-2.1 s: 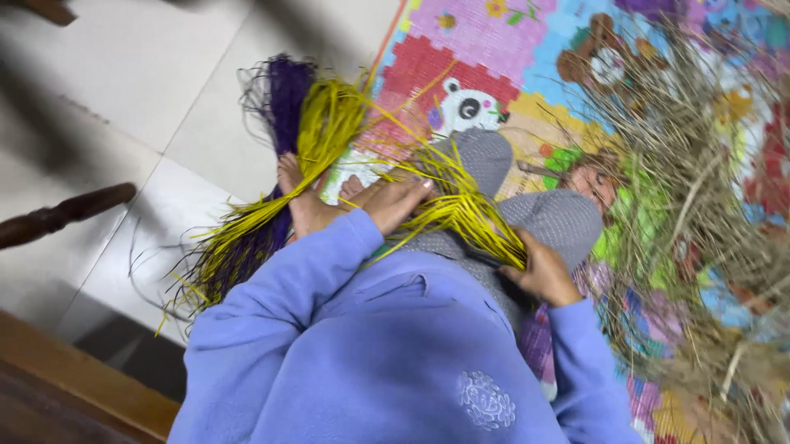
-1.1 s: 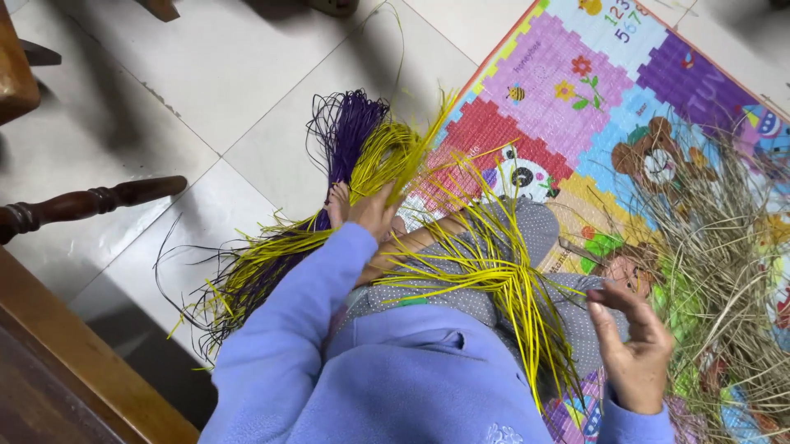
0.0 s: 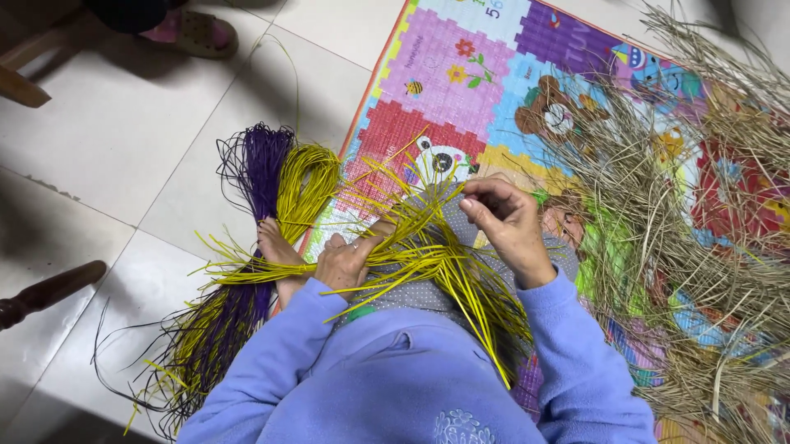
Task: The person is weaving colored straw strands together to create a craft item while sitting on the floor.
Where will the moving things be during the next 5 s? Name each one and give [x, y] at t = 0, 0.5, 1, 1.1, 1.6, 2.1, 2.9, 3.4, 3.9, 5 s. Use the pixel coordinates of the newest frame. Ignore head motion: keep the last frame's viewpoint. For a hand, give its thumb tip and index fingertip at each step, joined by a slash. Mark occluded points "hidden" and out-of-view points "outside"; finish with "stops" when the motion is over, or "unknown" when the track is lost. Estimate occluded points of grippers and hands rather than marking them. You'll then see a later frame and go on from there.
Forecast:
small bunch of loose yellow straws: [352, 257] [355, 258] [349, 248] [344, 245] [329, 226] [301, 244] stops
single yellow straw strand: [444, 201] [445, 208] [473, 189] [495, 183] [640, 175] [526, 255] [694, 307] outside [505, 235] [466, 227]
left hand: [362, 255]/[380, 235] [367, 257]/[385, 237] [354, 245]/[365, 230] [348, 244]/[356, 228] [327, 233]/[315, 189] [513, 259]/[530, 253] [419, 174]/[423, 171] [409, 179]/[405, 177] [484, 237]/[484, 239] [377, 209]/[377, 207]
right hand: [462, 203]/[465, 190] [458, 207]/[463, 207] [548, 162]/[549, 167] [588, 156]/[590, 161] [770, 183]/[789, 191] [531, 262]/[546, 265] outside outside [532, 249]/[519, 250] [561, 242]/[556, 250]

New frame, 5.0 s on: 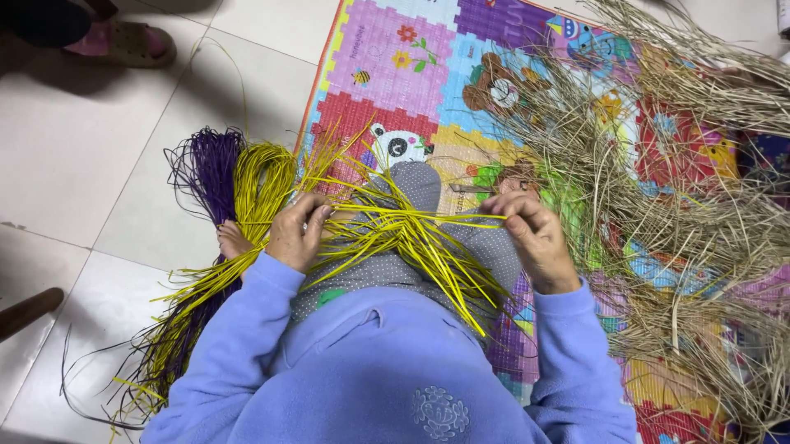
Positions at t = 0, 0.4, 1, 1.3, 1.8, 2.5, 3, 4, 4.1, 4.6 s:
yellow woven straw piece: [401, 227] [401, 227] [395, 230] [388, 246] [387, 257] [385, 263] [382, 264] [379, 265] [379, 265] [386, 259]
single yellow straw strand: [417, 215] [413, 216] [388, 195] hidden hidden hidden hidden hidden hidden hidden
left hand: [329, 209]/[329, 207] [317, 202]/[322, 207] [345, 186]/[342, 182] [384, 226]/[376, 233] [380, 245]/[376, 257] [377, 258]/[376, 263] [374, 261]/[373, 264] [377, 259]/[378, 261] [376, 258]/[378, 260] [383, 263]/[380, 260]
right hand: [505, 217]/[503, 225] [485, 231]/[486, 230] [419, 225]/[419, 222] [406, 242]/[406, 241] [401, 254]/[399, 254] [396, 266]/[391, 251] [389, 267]/[386, 253] [393, 262]/[390, 261] [388, 270]/[384, 268] [390, 248]/[381, 249]

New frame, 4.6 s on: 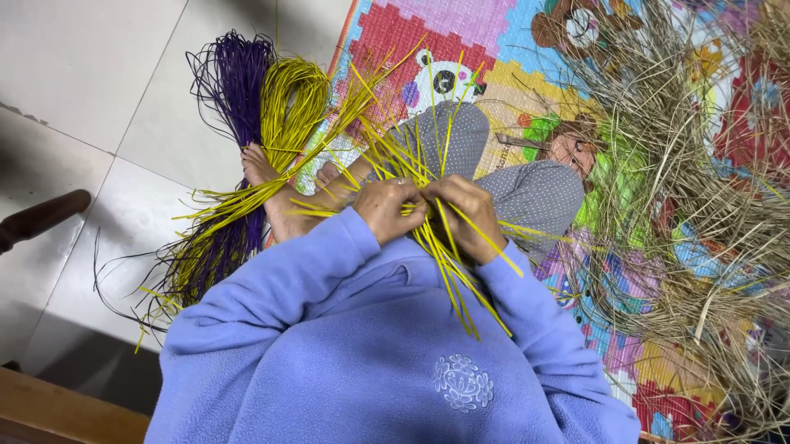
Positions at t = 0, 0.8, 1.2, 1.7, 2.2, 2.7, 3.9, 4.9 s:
yellow woven straw piece: [426, 207] [421, 197] [421, 199] [416, 195] [416, 199] [418, 195] [427, 188] [433, 197]
small bunch of loose yellow straws: [280, 183] [280, 183] [280, 183] [280, 183] [280, 183] [280, 183] [280, 183] [217, 83]
left hand: [420, 209]/[418, 206] [412, 200]/[417, 197] [413, 201]/[414, 196] [406, 192]/[410, 192] [411, 192]/[411, 195] [416, 194]/[408, 200] [413, 178]/[404, 193] [234, 79]/[230, 76]
right hand: [433, 197]/[424, 197] [426, 189]/[422, 191] [426, 192]/[428, 184] [419, 217]/[417, 217] [428, 198]/[426, 197] [429, 188]/[431, 182] [472, 229]/[464, 190] [564, 230]/[571, 204]

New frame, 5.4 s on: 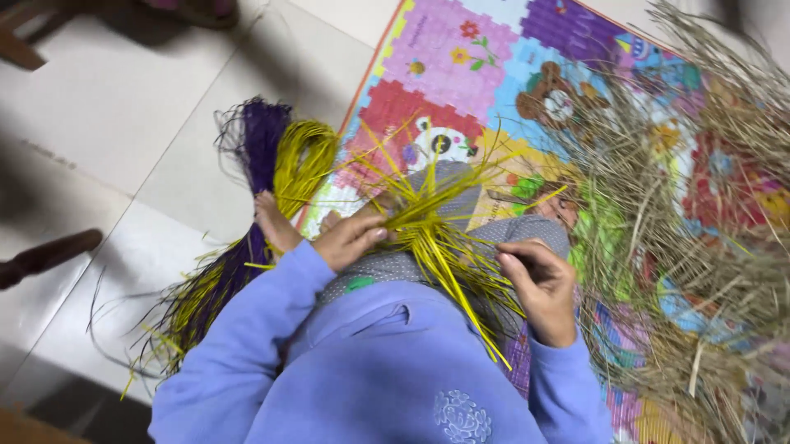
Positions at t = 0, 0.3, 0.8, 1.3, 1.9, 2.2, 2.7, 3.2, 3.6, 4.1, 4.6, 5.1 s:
small bunch of loose yellow straws: [390, 223] [409, 242] [406, 239] [405, 231] [408, 240] [409, 244] [410, 248] [404, 236] [403, 239] [406, 247] [391, 229] [322, 182]
single yellow straw strand: hidden hidden hidden hidden hidden hidden hidden [488, 226] [494, 228] [495, 245] [493, 221] [524, 249]
left hand: [379, 232]/[391, 229] [401, 251]/[405, 263] [401, 247]/[405, 255] [400, 241]/[398, 250] [403, 250]/[398, 261] [400, 253]/[402, 266] [402, 259]/[402, 273] [402, 240]/[389, 262] [404, 245]/[398, 263] [406, 253]/[397, 271] [382, 235]/[391, 246] [338, 181]/[327, 174]
right hand: [500, 257]/[500, 247] [504, 252]/[504, 243] [484, 254]/[487, 245] [477, 242]/[475, 241] [498, 233]/[501, 220] [518, 224]/[519, 222] [508, 217]/[507, 224] [515, 220]/[511, 213] [517, 222]/[526, 223] [498, 215]/[494, 217] [514, 219]/[516, 222] [625, 235]/[623, 238]

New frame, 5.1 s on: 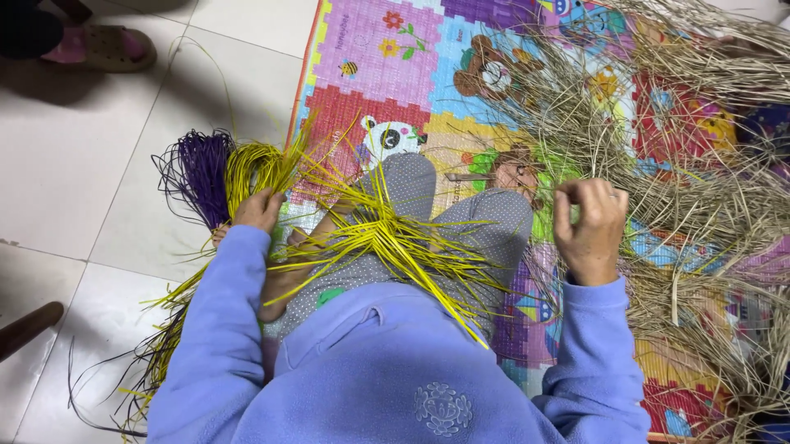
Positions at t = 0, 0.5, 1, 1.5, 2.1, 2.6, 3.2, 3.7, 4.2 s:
small bunch of loose yellow straws: [270, 200] [236, 250] stops
single yellow straw strand: [475, 223] [447, 221] [447, 229] [433, 207] [482, 188] [416, 170] [436, 211] [451, 203] [390, 213]
left hand: [285, 196]/[275, 192] [426, 224]/[430, 217] [435, 217]/[440, 211] [314, 135]/[316, 127] [276, 135]/[273, 151] [411, 218]/[414, 221] [416, 230]/[417, 230] [349, 239]/[352, 240] [258, 209]/[260, 206]
right hand: [563, 189]/[562, 192] [473, 225]/[466, 228] [458, 236]/[454, 236] [529, 277]/[532, 273] [624, 235]/[623, 245] [467, 197]/[467, 202] [461, 195]/[463, 199] [516, 195]/[510, 203] [429, 215]/[427, 215]

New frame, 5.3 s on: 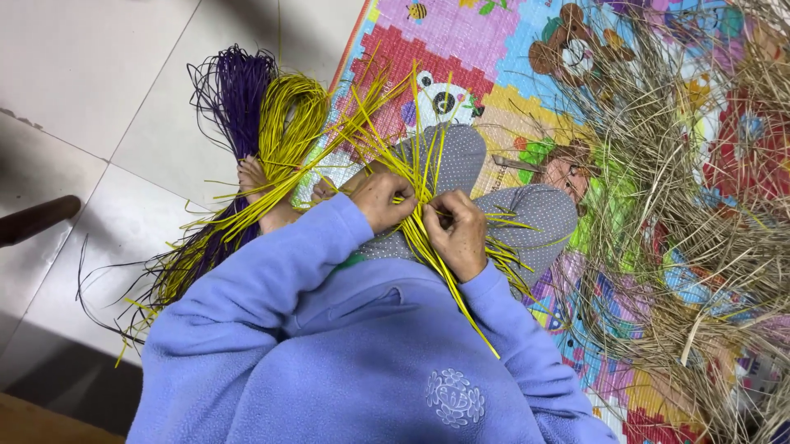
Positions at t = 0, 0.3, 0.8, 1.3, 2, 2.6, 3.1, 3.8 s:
left hand: [413, 202]/[406, 203] [410, 205]/[404, 205] [415, 211]/[409, 209] [411, 208]/[412, 210] [411, 212]/[413, 211] [415, 221]/[411, 219] [413, 213]/[408, 214] [417, 193]/[413, 209]
right hand: [429, 209]/[431, 212] [424, 216]/[421, 204] [429, 204]/[425, 200] [423, 226]/[418, 225] [423, 215]/[421, 214] [429, 209]/[425, 209] [424, 230]/[432, 232] [434, 235]/[434, 239]

